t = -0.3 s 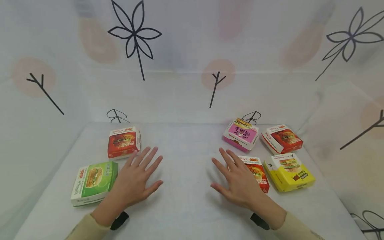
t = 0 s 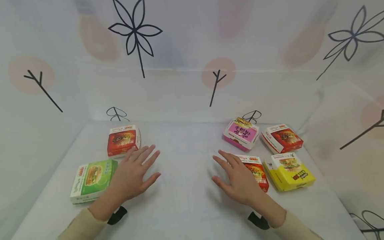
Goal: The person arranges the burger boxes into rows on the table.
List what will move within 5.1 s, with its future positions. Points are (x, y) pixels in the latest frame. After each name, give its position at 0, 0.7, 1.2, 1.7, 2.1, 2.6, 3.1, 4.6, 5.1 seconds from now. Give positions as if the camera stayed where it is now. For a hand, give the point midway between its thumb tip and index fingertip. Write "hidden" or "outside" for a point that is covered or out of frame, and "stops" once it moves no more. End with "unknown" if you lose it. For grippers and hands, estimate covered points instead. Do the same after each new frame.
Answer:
red and white burger box: (124, 141) (124, 141) (124, 141) (124, 141) (125, 143) (133, 143) (145, 145) (161, 147) (160, 146)
left hand: (165, 163) (130, 134) (122, 130) (122, 135) (124, 137) (132, 137) (146, 139) (163, 142) (161, 143)
right hand: (218, 168) (215, 160) (208, 158) (205, 157) (204, 156) (203, 152) (194, 143) unknown

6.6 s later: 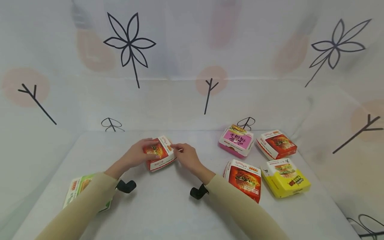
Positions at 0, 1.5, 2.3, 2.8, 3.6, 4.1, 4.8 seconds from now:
red and white burger box: (160, 153) (162, 149) (162, 150) (162, 149) (163, 147) (163, 144) (165, 140)
left hand: (164, 150) (159, 146) (152, 145) (154, 145) (162, 149) (165, 143) (166, 139)

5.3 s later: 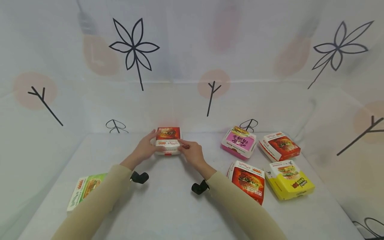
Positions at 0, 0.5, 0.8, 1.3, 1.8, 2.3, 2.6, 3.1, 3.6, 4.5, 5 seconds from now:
green and white burger box: (89, 192) (89, 192) (89, 192) (89, 192) (96, 192) (106, 192) (116, 189) (136, 184) (149, 180) (158, 174) (158, 175)
left hand: (167, 139) (151, 139) (132, 148) (101, 168) (93, 179) (104, 178) (114, 178) (134, 173) (148, 169) (155, 166) (156, 168)
right hand: (183, 144) (185, 145) (183, 150) (176, 162) (171, 171) (171, 172) (170, 173) (168, 174) (167, 171) (172, 167) (172, 167)

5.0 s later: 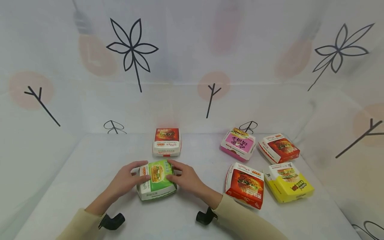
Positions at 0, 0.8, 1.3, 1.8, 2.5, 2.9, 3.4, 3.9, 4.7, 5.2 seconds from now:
green and white burger box: (157, 179) (157, 179) (158, 178) (162, 176) (163, 175) (163, 175) (164, 174) (164, 174) (164, 173) (165, 170)
left hand: (154, 170) (156, 171) (156, 174) (156, 180) (159, 182) (159, 185) (161, 184) (162, 184) (163, 182) (165, 180)
right hand: (171, 169) (171, 178) (173, 177) (179, 171) (179, 169) (177, 175) (175, 183) (176, 183) (177, 179) (178, 177)

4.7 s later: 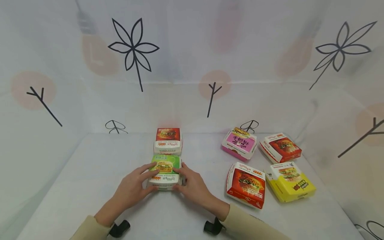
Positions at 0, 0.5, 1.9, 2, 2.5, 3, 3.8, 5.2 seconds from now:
pink and white burger box: (239, 143) (239, 143) (239, 143) (239, 143) (239, 143) (239, 143) (236, 145) (210, 145)
left hand: (164, 182) (166, 179) (166, 180) (165, 180) (165, 179) (165, 180) (165, 179) (168, 159)
right hand: (178, 179) (179, 176) (211, 145) (218, 140) (252, 128) (260, 133) (253, 140) (224, 139)

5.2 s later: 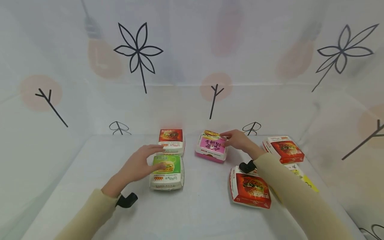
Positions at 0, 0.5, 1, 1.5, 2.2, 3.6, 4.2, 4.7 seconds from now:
left hand: (170, 159) (187, 137) (202, 140) (205, 145) (209, 144) (207, 146) (207, 146) (204, 143)

